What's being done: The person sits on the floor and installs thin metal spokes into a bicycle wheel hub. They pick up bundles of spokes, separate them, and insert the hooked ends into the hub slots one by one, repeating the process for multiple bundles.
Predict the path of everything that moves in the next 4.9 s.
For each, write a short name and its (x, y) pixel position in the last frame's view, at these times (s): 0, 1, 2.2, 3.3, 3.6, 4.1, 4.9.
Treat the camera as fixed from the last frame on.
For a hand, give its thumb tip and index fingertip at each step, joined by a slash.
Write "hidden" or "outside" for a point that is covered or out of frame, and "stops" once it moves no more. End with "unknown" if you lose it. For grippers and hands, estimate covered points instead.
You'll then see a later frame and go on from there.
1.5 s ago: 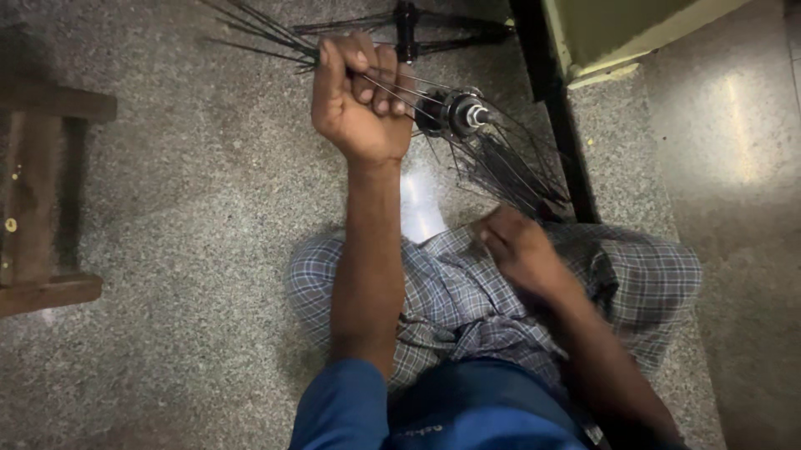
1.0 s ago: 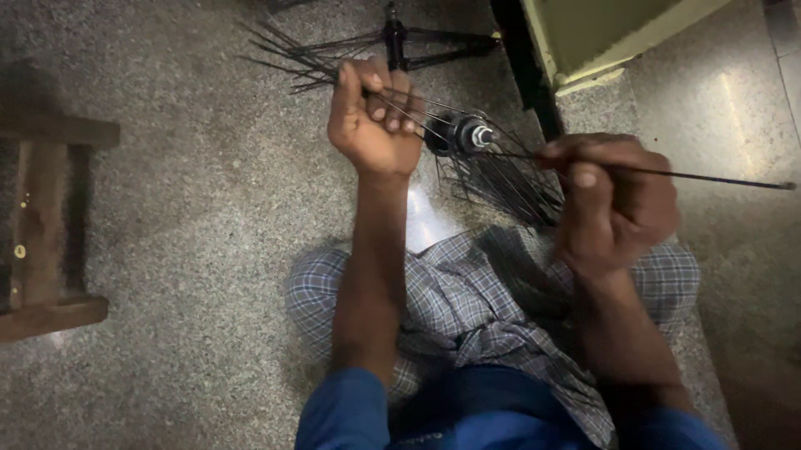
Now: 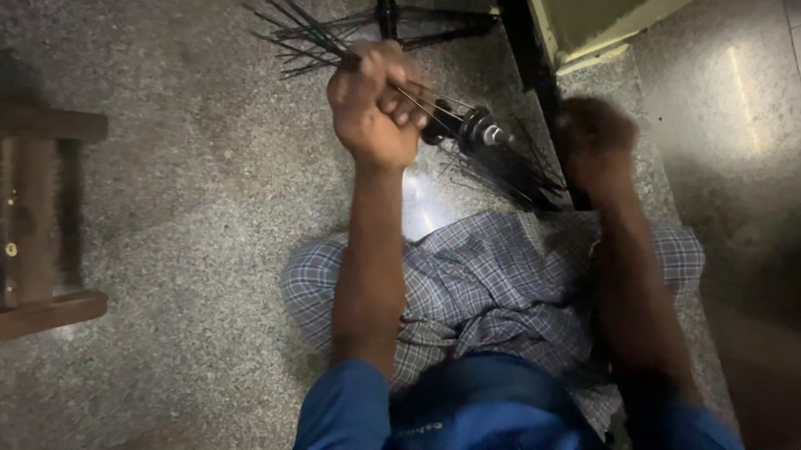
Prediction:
black wheel hub with spokes: (459, 127) (456, 130) (476, 147) stops
small bundle of black spokes: hidden (514, 180) (717, 202) (626, 211) (628, 204) (609, 188) (626, 221)
left hand: (369, 65)/(393, 90) (339, 41)/(373, 73) (378, 48)/(406, 82) (387, 48)/(412, 85) (388, 50)/(414, 86) (384, 47)/(412, 83) (382, 50)/(407, 83)
right hand: (564, 115)/(563, 109) (503, 159)/(506, 152) (691, 198)/(702, 183) (631, 218)/(626, 192) (634, 208)/(623, 185) (584, 172)/(571, 161) (621, 216)/(598, 196)

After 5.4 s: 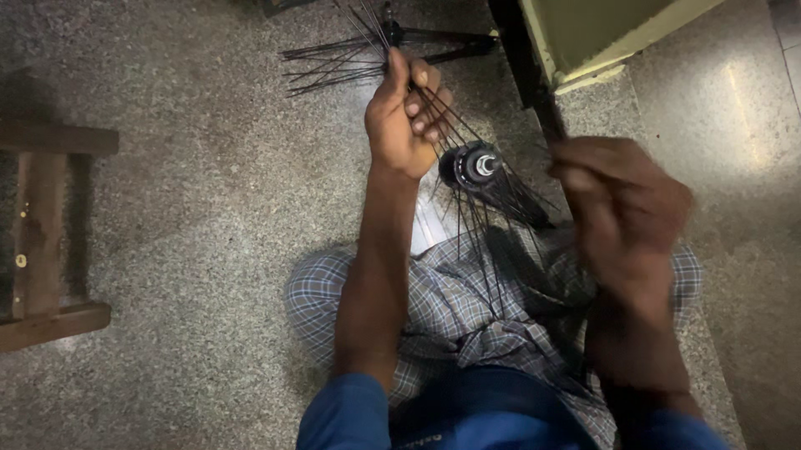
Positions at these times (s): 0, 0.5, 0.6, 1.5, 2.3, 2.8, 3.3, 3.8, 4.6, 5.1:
black wheel hub with spokes: (468, 166) (464, 166) (466, 164) (469, 156) (464, 158) (471, 154) (471, 153) (462, 165) (440, 169) (430, 167)
small bundle of black spokes: (607, 191) (628, 248) (621, 238) (601, 143) (674, 220) (623, 204) (562, 212) hidden hidden hidden
left hand: (385, 53)/(418, 84) (379, 55)/(412, 86) (377, 53)/(412, 84) (372, 54)/(406, 82) (364, 58)/(399, 84) (365, 54)/(403, 80) (368, 51)/(404, 80) (386, 76)/(426, 112) (420, 105)/(428, 141) (408, 113)/(419, 142)
right hand: (568, 166)/(558, 162) (635, 260)/(605, 230) (629, 249)/(600, 223) (591, 133)/(560, 142) (662, 214)/(628, 198) (604, 203)/(574, 190) (521, 208)/(519, 199) (553, 148)/(548, 140) (463, 142)/(464, 145) (438, 176)/(446, 122)

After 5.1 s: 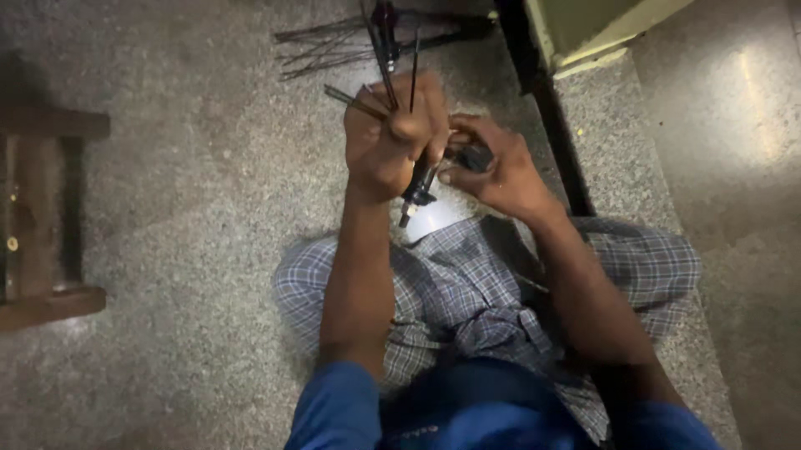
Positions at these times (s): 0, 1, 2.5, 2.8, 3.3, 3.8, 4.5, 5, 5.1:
black wheel hub with spokes: (423, 179) (430, 169) (492, 142) (506, 149) (513, 162) (489, 162) (513, 139) (503, 163) (497, 171)
left hand: (397, 125)/(412, 150) (383, 103)/(412, 132) (476, 145)/(455, 98) (462, 158)/(456, 129) (467, 120)/(454, 136) (480, 157)/(467, 153) (475, 182)/(471, 171) (493, 121)/(483, 138) (502, 124)/(489, 138)
right hand: (436, 180)/(444, 124) (516, 126)/(500, 128) (525, 99)/(520, 87) (558, 115)/(551, 95) (526, 118)/(519, 96) (538, 105)/(522, 103) (579, 96)/(565, 91) (520, 112)/(511, 99) (503, 125)/(493, 104)

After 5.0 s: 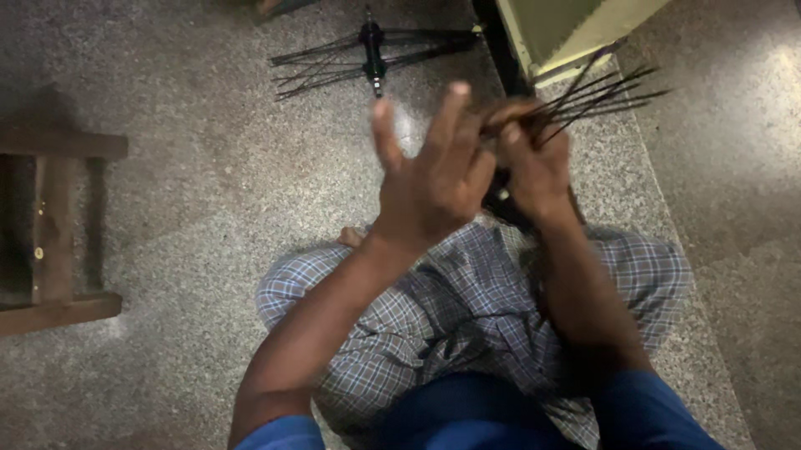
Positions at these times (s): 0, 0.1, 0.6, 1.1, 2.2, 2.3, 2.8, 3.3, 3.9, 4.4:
black wheel hub with spokes: (493, 177) (486, 185) (491, 182) (489, 186) (382, 129) (385, 124) (380, 68) (351, 91) (365, 87) (385, 71)
black wheel hub with spokes: (373, 53) (373, 53) (373, 53) (373, 53) (373, 53) (373, 53) (373, 53) (347, 72) (389, 67) (420, 57)
left hand: (479, 137)/(472, 153) (487, 140)/(476, 153) (495, 199)/(497, 133) (503, 162)/(504, 138) (329, 91)/(325, 89) (327, 97)/(324, 96) (328, 71)/(333, 67) (285, 87)/(290, 83) (292, 87)/(294, 92) (283, 72)/(273, 73)
right hand: (508, 128)/(499, 117) (493, 141)/(483, 121) (513, 134)/(509, 136) (500, 177)/(490, 141) (433, 159)/(426, 134) (434, 141)/(429, 115) (448, 39)/(444, 19) (416, 75)/(418, 58) (431, 83)/(428, 53) (481, 148)/(479, 141)

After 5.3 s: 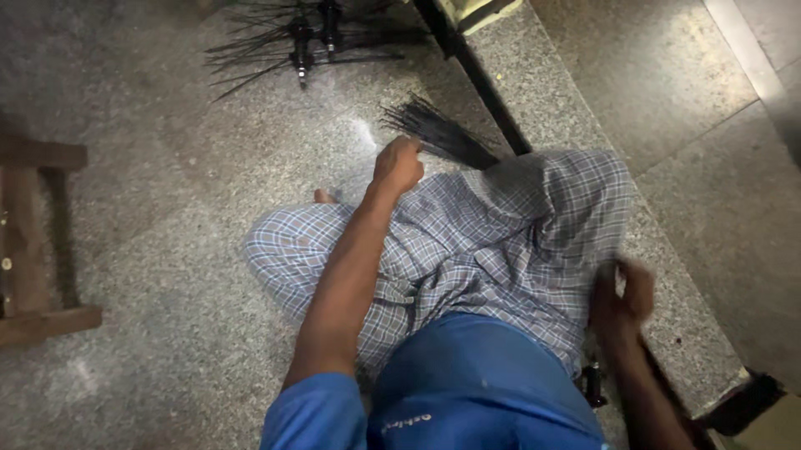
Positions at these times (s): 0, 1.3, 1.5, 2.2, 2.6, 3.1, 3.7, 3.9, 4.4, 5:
bare black wheel hub: (593, 384) (411, 123) (397, 119) (390, 129) (417, 142) (416, 135) (412, 135) (413, 126) stops
bundle of black spokes: hidden hidden (465, 140) (464, 145) (468, 122) (483, 144) (627, 190) (663, 341) (650, 371) hidden
left hand: (415, 159)/(419, 149) (425, 120)/(416, 107) (396, 102)/(393, 96) (377, 99)/(382, 98) (424, 112)/(423, 115) (410, 104)/(401, 109) (406, 100)/(410, 110) (410, 97)/(411, 107) (410, 96)/(407, 100) (417, 89)/(403, 90)
right hand: (614, 269)/(623, 259) (461, 130)/(472, 96) (447, 157)/(455, 124) (453, 136)/(453, 131) (457, 114)/(459, 110) (476, 138)/(470, 141) (603, 192)/(604, 189) (647, 322)/(655, 333) (625, 352)/(638, 346) (628, 357)/(647, 369)

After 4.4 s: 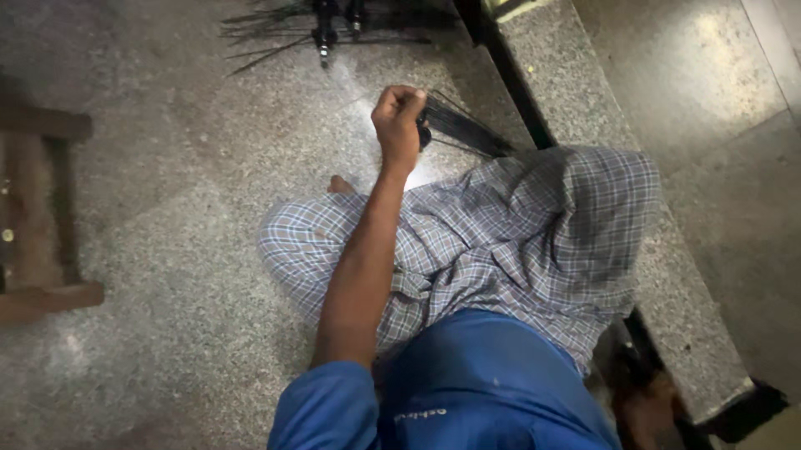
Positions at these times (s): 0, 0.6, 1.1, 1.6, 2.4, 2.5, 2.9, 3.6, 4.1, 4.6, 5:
bare black wheel hub: (419, 122) (423, 125) (423, 111) (419, 109) (385, 69) (398, 48) (396, 45) (401, 36) (391, 36) stops
bare black wheel hub: hidden hidden (659, 256) (460, 77) (466, 40) stops
thick bundle of black spokes: (467, 130) (467, 130) (467, 130) (467, 130) (465, 101) (509, 42) (485, 27) (511, 44) (516, 47) (504, 44) (509, 49)
left hand: (421, 93)/(418, 97) (428, 87)/(414, 87) (427, 84)/(418, 94) (433, 90)/(421, 91) (385, 39)/(374, 38) (410, 21)/(401, 17) (419, 26)/(414, 12) (416, 19)/outside (412, 22)/(406, 2) stops
right hand: (615, 356)/(628, 351) (617, 361)/(635, 373) (624, 261)/(641, 257) (448, 82)/(467, 68) (459, 98)/(452, 99) (496, 47)/(485, 54) (462, 30)/(451, 30) (491, 26)/(481, 15) (491, 30)/(484, 21) (475, 28)/(467, 27) (484, 31)/(485, 22)

